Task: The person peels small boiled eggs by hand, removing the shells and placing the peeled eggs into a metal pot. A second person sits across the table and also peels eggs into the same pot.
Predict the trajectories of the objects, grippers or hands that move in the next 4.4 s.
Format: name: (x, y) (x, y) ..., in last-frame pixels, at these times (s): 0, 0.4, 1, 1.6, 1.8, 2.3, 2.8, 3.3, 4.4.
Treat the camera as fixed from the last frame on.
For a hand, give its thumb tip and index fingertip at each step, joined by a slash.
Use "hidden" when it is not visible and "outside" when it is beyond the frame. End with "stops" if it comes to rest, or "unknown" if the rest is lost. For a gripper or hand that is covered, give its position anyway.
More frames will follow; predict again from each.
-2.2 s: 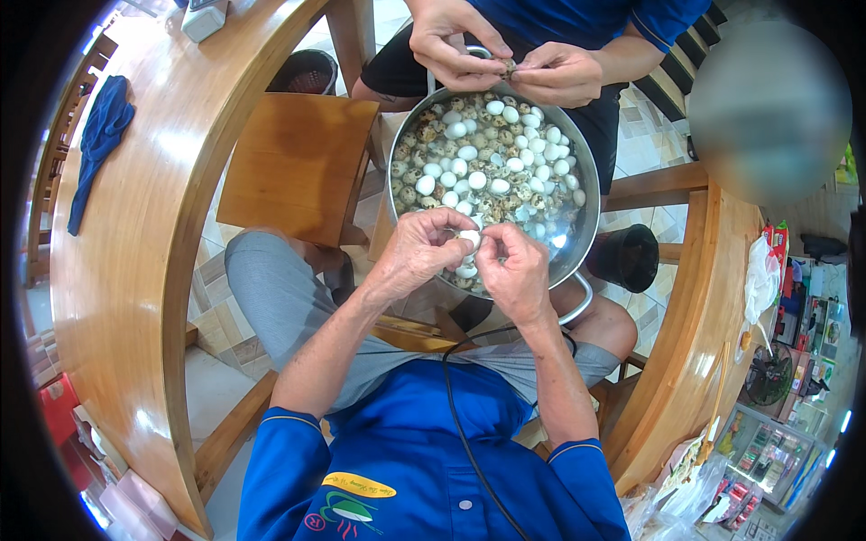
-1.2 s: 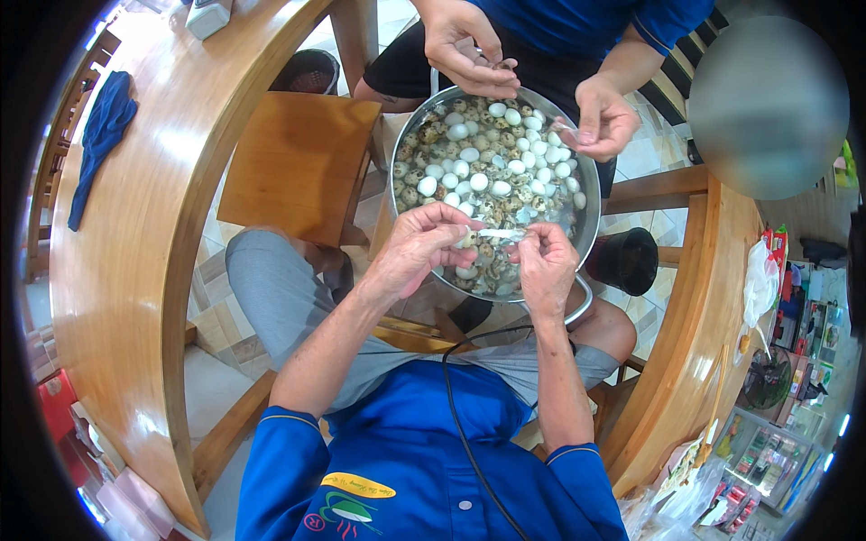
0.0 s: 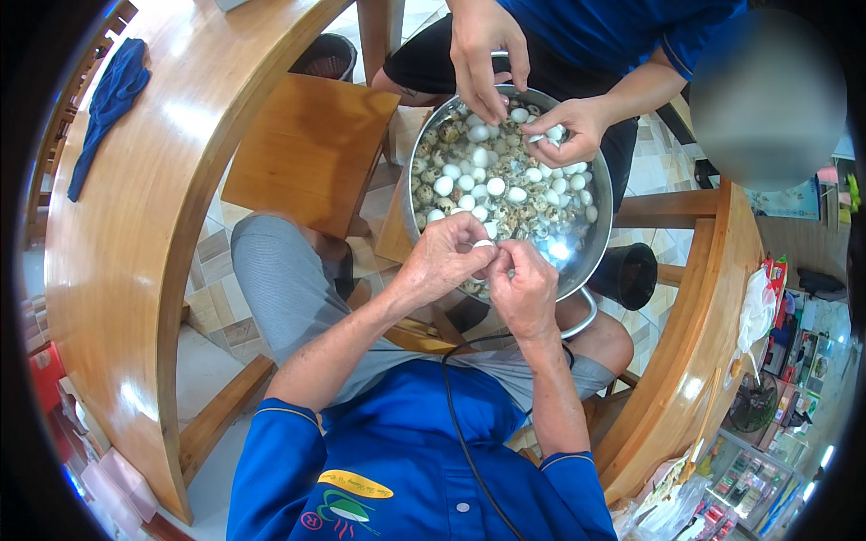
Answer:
small quail egg: hidden hidden hidden hidden hidden (493, 211) (484, 226) (479, 230) (490, 232)
left hand: (493, 246)/(486, 247) (491, 238)/(488, 241) (486, 269)/(490, 258) (458, 194)/(454, 194) (458, 190)/(454, 183) (487, 221)/(488, 204) (484, 236)/(481, 218) (481, 240)/(479, 222) (478, 234)/(491, 218)
right hand: (503, 253)/(502, 246) (499, 258)/(502, 247) (539, 237)/(539, 233) (430, 190)/(436, 184) (437, 188)/(442, 177) (498, 224)/(497, 204) (498, 237)/(497, 228) (493, 240)/(497, 240) (504, 247)/(507, 235)

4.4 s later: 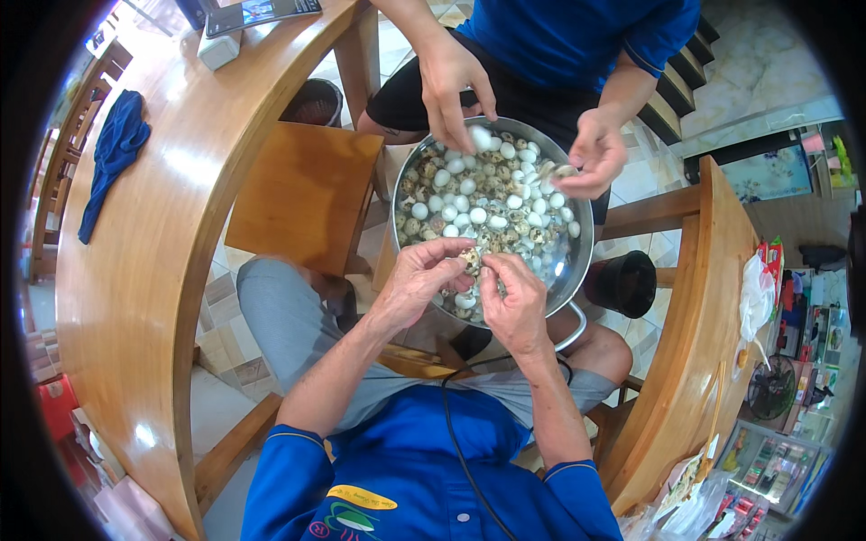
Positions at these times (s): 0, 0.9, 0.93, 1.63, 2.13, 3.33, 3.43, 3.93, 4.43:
right hand: (487, 272)/(488, 259) (484, 276)/(482, 273) (483, 275)/(482, 273) (488, 270)/(489, 259) (481, 269)/(481, 263) (483, 270)/(484, 255) (480, 270)/(480, 256) (492, 267)/(489, 257) (503, 263)/(500, 252)

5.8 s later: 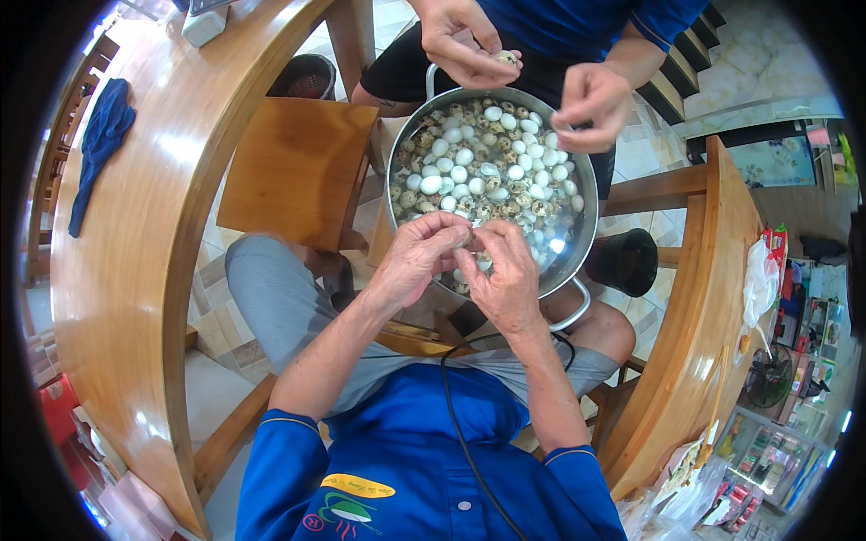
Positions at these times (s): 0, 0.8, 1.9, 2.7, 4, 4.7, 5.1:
left hand: (461, 229)/(470, 226) (468, 243)/(472, 234) (426, 204)/(428, 197) (429, 210)/(427, 203) (418, 212)/(420, 205) (423, 216)/(424, 213) (424, 216)/(425, 216)
right hand: (467, 252)/(480, 233) (479, 242)/(483, 250) (417, 216)/(410, 199) (443, 272)/(447, 271) (466, 274)/(465, 275) (460, 290)/(461, 290) (463, 286)/(467, 289)

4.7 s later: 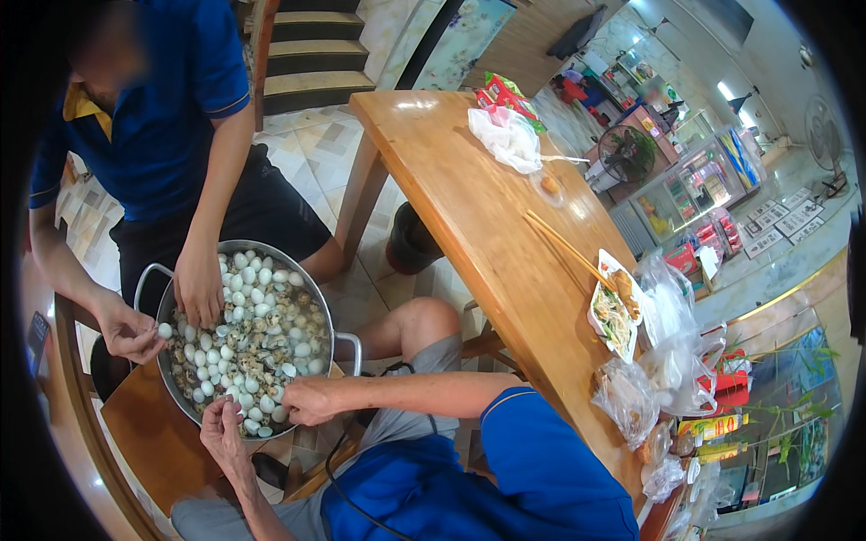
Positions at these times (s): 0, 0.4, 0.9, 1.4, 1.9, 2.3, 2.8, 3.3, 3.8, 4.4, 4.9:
small speckled quail egg: hidden hidden hidden hidden (259, 395) (254, 388) (253, 382) (252, 383) (304, 384) (264, 379) (264, 377)
left hand: (225, 404)/(227, 399) (226, 404)/(229, 400) (227, 405)/(231, 401) (230, 405)/(232, 400) (258, 402)/(259, 388) (252, 393)/(262, 383) (253, 386)/(263, 377) (255, 384)/(262, 377) (260, 388)/(266, 383) (258, 388)/(266, 375) (263, 385)/(266, 373)
right hand: (299, 417)/(303, 414) (293, 416)/(300, 413) (291, 412)/(298, 410) (291, 409)/(301, 408) (259, 392)/(253, 386) (260, 392)/(253, 377) (264, 398)/(245, 375) (263, 396)/(246, 373) (306, 400)/(311, 397) (266, 382)/(259, 372) (272, 381)/(258, 368)

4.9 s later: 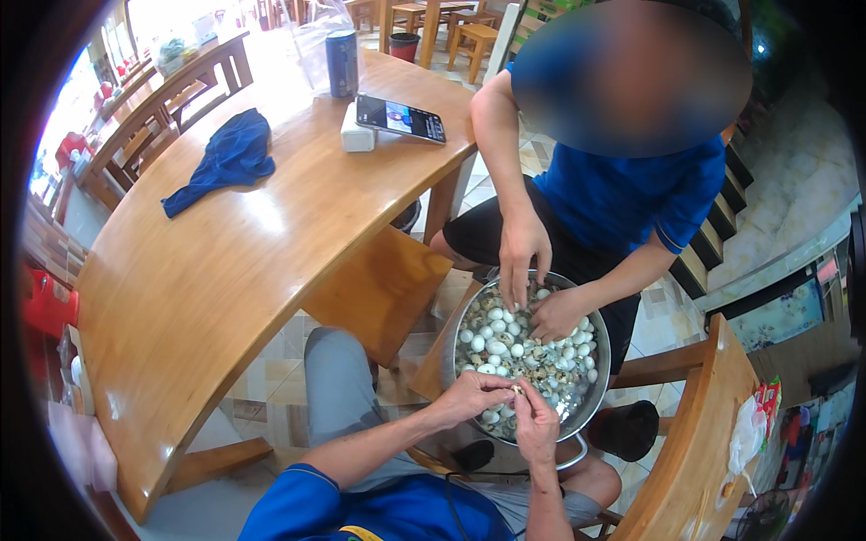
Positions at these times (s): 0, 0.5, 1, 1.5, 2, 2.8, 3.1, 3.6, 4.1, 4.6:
small speckled quail egg: (516, 390) (505, 427) (521, 389) (515, 385) (513, 383) (509, 389) stops
right hand: (519, 399)/(521, 382) (511, 424)/(511, 419) (527, 396)/(525, 383) (522, 394)/(524, 381) (521, 392)/(521, 383) (517, 395)/(517, 397) (525, 398)/(528, 392) (519, 398)/(520, 392) (517, 395)/(518, 393) (560, 406)/(564, 401)

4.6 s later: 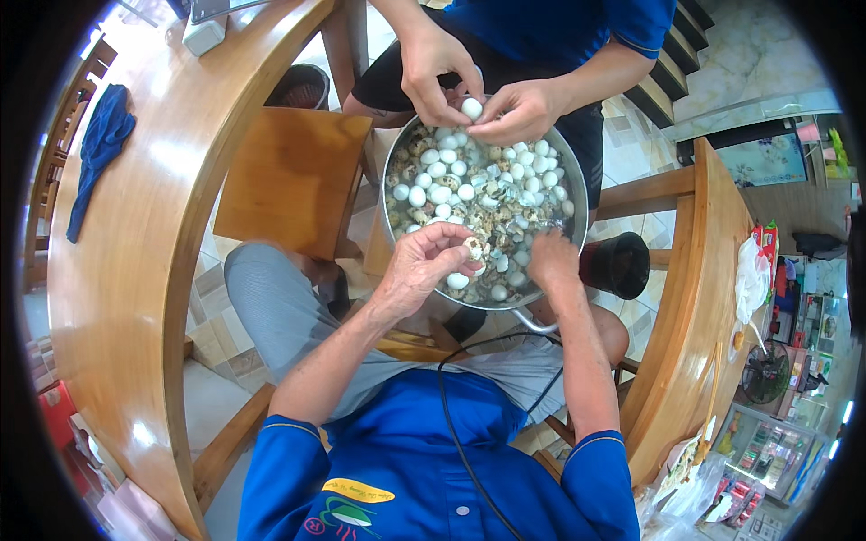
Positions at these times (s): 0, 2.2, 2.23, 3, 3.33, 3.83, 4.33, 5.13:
left hand: (463, 249)/(473, 237) (467, 256)/(470, 250) (466, 256)/(470, 250) (468, 245)/(468, 240) (476, 245)/(470, 243) (475, 237)/(479, 236) (477, 238)/(481, 235) (483, 245)/(481, 241)
right hand: (538, 251)/(542, 244) (481, 258)/(479, 246) (481, 258)/(480, 246) (479, 252)/(477, 242) (487, 248)/(482, 241) (500, 242)/(499, 235) (492, 244)/(487, 239) (491, 245)/(485, 245)

